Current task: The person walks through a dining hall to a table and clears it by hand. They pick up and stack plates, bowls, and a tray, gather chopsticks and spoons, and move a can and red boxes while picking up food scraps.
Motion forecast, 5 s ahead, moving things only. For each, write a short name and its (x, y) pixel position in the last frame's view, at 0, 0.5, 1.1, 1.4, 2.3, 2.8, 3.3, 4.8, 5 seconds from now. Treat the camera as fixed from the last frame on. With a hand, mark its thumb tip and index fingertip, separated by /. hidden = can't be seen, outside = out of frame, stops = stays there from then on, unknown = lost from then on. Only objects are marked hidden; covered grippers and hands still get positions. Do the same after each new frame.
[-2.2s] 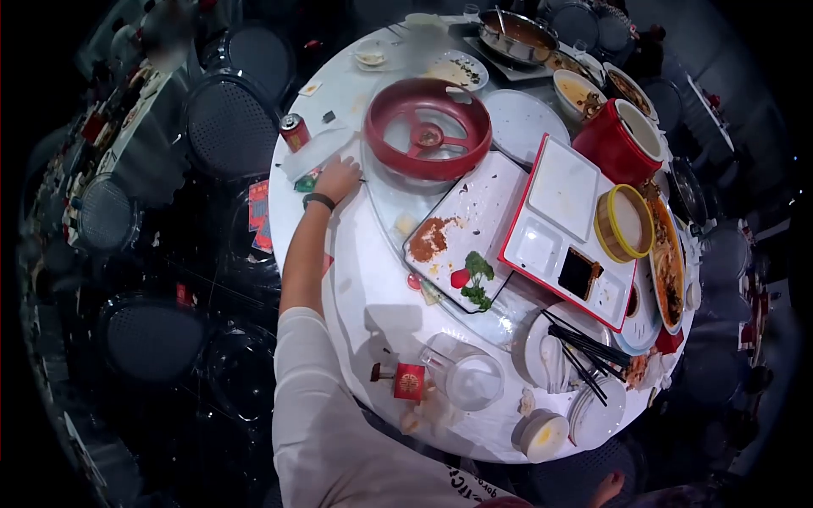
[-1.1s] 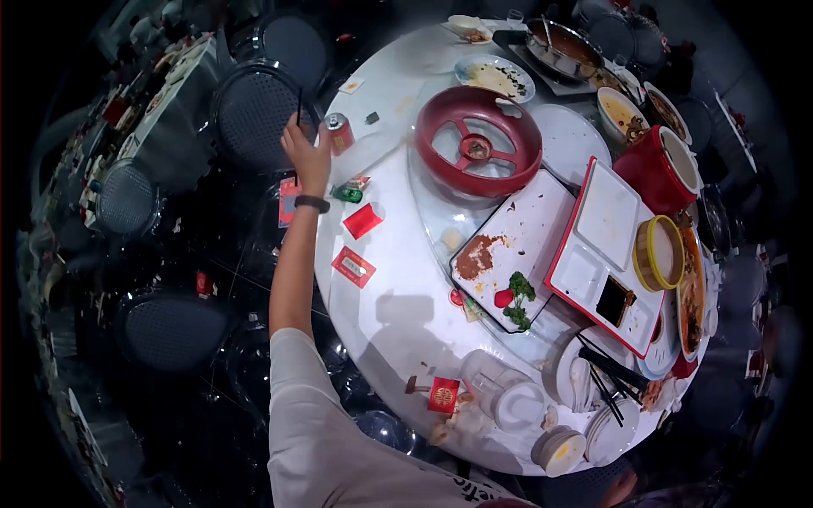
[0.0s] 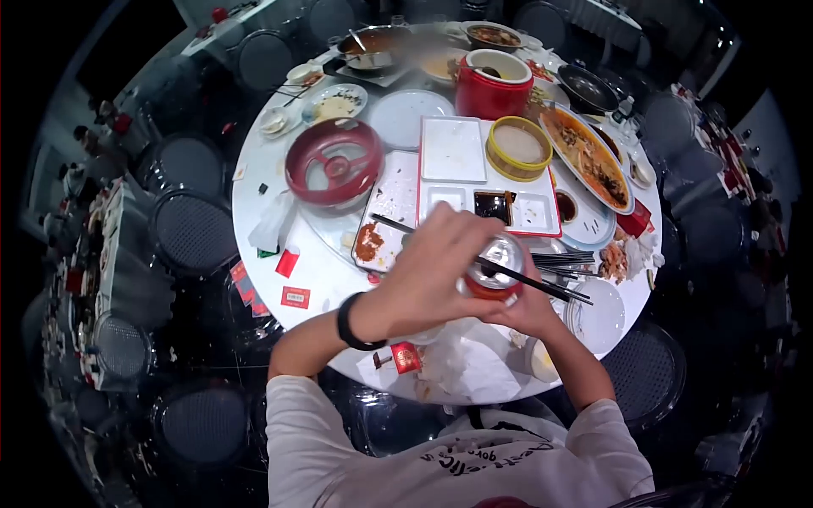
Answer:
red drink can: (494, 269) (697, 370) (726, 394) (725, 378) (732, 225) (700, 151) (616, 44) (509, 21) (511, 18)
pair of black chopsticks: (483, 260) (592, 285) hidden hidden hidden hidden hidden hidden hidden
small white bowl with yellow residue: hidden hidden (643, 171) (643, 171) (643, 171) (643, 171) (643, 171) (652, 192) (646, 197)
left hand: (495, 303)/(499, 226) (571, 310)/(579, 287) (530, 257)/(524, 250) (603, 277)/(602, 275) (680, 225)/(681, 225) (669, 195)/(666, 194) (650, 174)/(647, 177) (661, 188)/(657, 197) (656, 195)/(653, 205)
right hand: (477, 317)/(499, 233) (679, 387)/(702, 358) (717, 405)/(729, 388) (723, 382)/(730, 372) (730, 234)/(732, 219) (701, 157)/(699, 144) (618, 54)/(614, 39) (510, 14)/(504, 13) (513, 13)/(507, 12)

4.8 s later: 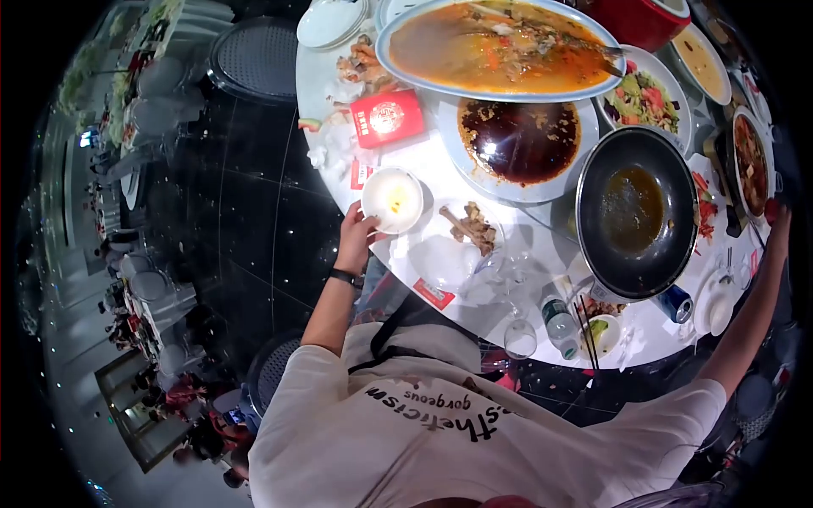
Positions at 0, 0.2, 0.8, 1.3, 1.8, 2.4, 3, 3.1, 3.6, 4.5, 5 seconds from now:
red drink can: (774, 210) (778, 213) (775, 212) (779, 198) (775, 191) (773, 193) (776, 270) (768, 312) (730, 391) (623, 373) (465, 241)
crumpled white tissue: hidden hidden (387, 277) (394, 265) (365, 303) stops
white ceramic spoon: hidden hidden hidden (485, 262) (467, 259) (321, 108) outside outside hidden hidden hidden
small white plate: (457, 245) (457, 245) (457, 245) (457, 245) (457, 245) (457, 245) (457, 245) (457, 245) (457, 245) (435, 263) (304, 251)
pile of gnawed bones: (470, 227) (470, 227) (470, 227) (470, 227) (470, 227) (470, 227) (470, 227) (470, 227) (470, 227) (461, 239) (321, 207)
left hand: (380, 223)/(375, 204) (381, 207)/(374, 190) (389, 249)/(391, 246) (405, 263)/(394, 257) (469, 283)/(456, 287) (318, 147)/(327, 142) outside outside outside (409, 285)/(407, 275) (286, 273)/(283, 267)
right hand: (784, 224)/(785, 206) (785, 228)/(786, 211) (783, 224)/(785, 219) (787, 211)/(789, 197) (785, 208)/(786, 191) (784, 214)/(788, 203) (769, 277)/(768, 263) (758, 320)/(759, 304) (718, 399)/(722, 387) (606, 398)/(627, 371) (453, 264)/(461, 256)

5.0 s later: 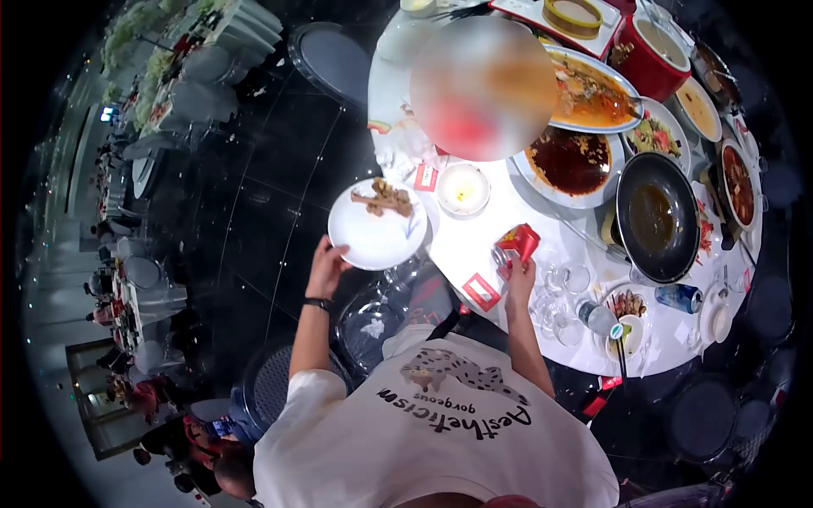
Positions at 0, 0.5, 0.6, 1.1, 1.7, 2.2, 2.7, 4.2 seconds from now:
red drink can: (517, 244) (525, 245) (525, 245) (525, 245) (525, 245) (525, 245) (525, 247) (466, 161)
small white bowl with yellow residue: (462, 190) (462, 190) (462, 190) (463, 190) (445, 137) (401, 7) (419, 3) (419, 3)
small white plate: (377, 224) (390, 101) (386, 82) (388, 49) (410, 41) stops
pile of gnawed bones: (385, 198) (422, 122) stops
left hand: (348, 247)/(344, 241) (380, 85)/(385, 75) (379, 79)/(385, 70) (366, 51)/(364, 49) (385, 48)/(388, 44) (392, 9)/(395, 5) outside (471, 202)/(486, 164)
right hand: (514, 255)/(518, 252) (468, 217)/(489, 218) (468, 209)/(482, 213) (460, 200)/(463, 199) (442, 145)/(443, 146) (414, 77)/(419, 71) (510, 232)/(538, 244) (539, 317)/(577, 306)

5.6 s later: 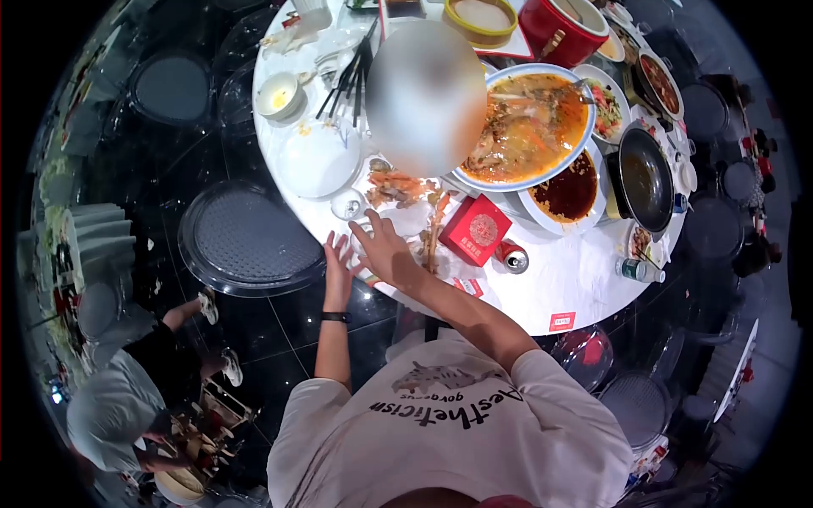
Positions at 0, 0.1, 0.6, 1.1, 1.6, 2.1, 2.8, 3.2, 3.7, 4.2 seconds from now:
pair of dark chopsticks: (646, 261) (646, 261) (646, 261) (646, 261) (649, 260) (685, 288) (506, 268) (459, 273) (464, 284) (440, 248)
small white bowl: (655, 257) (655, 257) (655, 257) (655, 257) (655, 257) (678, 293) (517, 284) (451, 243) (326, 221) (263, 96)
green vegetable scrap: hidden hidden hidden (649, 255) (649, 255) (665, 293) (472, 273) (449, 259) (424, 246) (424, 246)
left hand: (323, 242)/(330, 231) (332, 249)/(337, 239) (446, 301)/(444, 284) (587, 311)/(593, 306) (649, 285)/(643, 279) (673, 299)/(666, 284) (515, 301)/(498, 302) (452, 270)/(433, 256) (298, 243)/(308, 224) (256, 106)/(250, 107)
right hand: (364, 258)/(355, 225) (368, 260)/(361, 222) (587, 296)/(605, 289) (670, 298)/(677, 287) (672, 281)/(673, 274) (692, 291)/(690, 287) (567, 299)/(552, 291) (496, 301)/(485, 290) (481, 306)/(470, 293) (439, 272)/(433, 256)

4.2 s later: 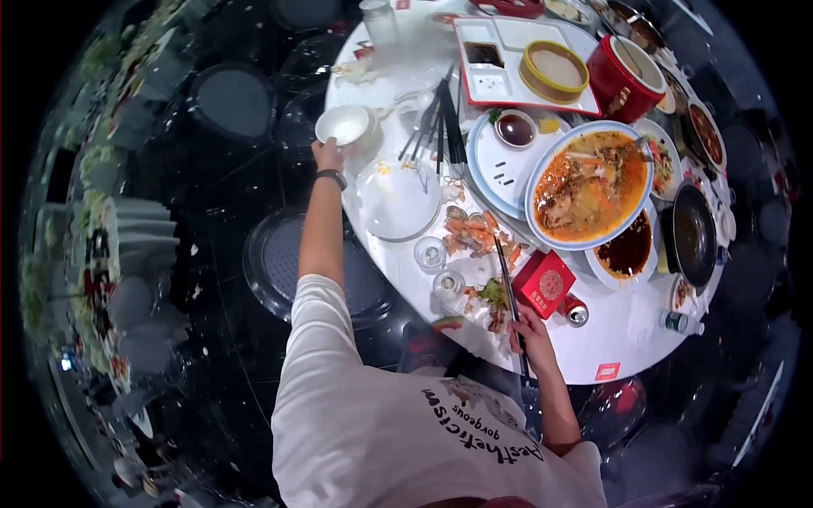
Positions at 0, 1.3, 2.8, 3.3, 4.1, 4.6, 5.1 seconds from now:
small white plate with blue motif: (683, 295) (683, 295) (682, 319) (653, 381) (475, 279) (473, 264) (327, 146)
brown meat scraps: (682, 292) (682, 292) (685, 312) (660, 360) (515, 282) hidden hidden
white ceramic soup spoon: hidden hidden (712, 343) (717, 374) (624, 423) (529, 271) (477, 199)
left hand: (336, 138)/(328, 137) (468, 290)/(459, 265) (675, 332)/(676, 320) (634, 401)/(637, 374) (489, 231)/(486, 234) (452, 222)/(461, 214) (293, 158)/(300, 147)
right hand: (514, 325)/(509, 309) (689, 336)/(705, 347) (696, 350)/(692, 349) (699, 380)/(694, 377) (598, 426)/(591, 423) (534, 310)/(523, 312) (487, 232)/(480, 237)

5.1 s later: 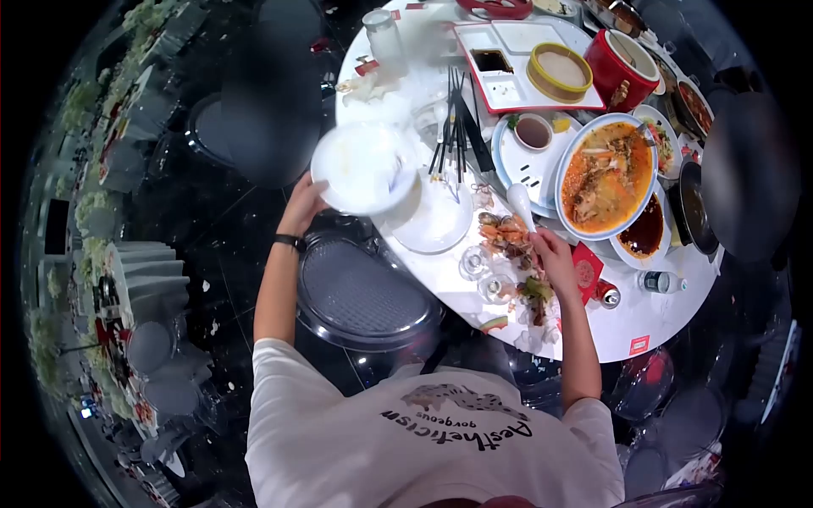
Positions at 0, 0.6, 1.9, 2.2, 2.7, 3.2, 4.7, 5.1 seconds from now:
small white plate with blue motif: (363, 168) (425, 211) (456, 211) (456, 211) (456, 211) (456, 211) hidden hidden
white ceramic soup spoon: (521, 206) (425, 114) hidden hidden hidden hidden hidden hidden
left hand: (330, 183)/(334, 172) (393, 208)/(393, 213) (684, 321)/(685, 307) (689, 320)/(688, 313) (745, 307)/(745, 302) (731, 302)/(729, 299) (730, 203)/(726, 195) (740, 200)/(731, 189)
right hand: (534, 235)/(527, 241) (436, 121)/(438, 122) (681, 364)/(687, 353) (697, 349)/(698, 336) (717, 292)/(718, 283) (722, 240)/(729, 219) (733, 190)/(731, 188) (742, 191)/(739, 189)

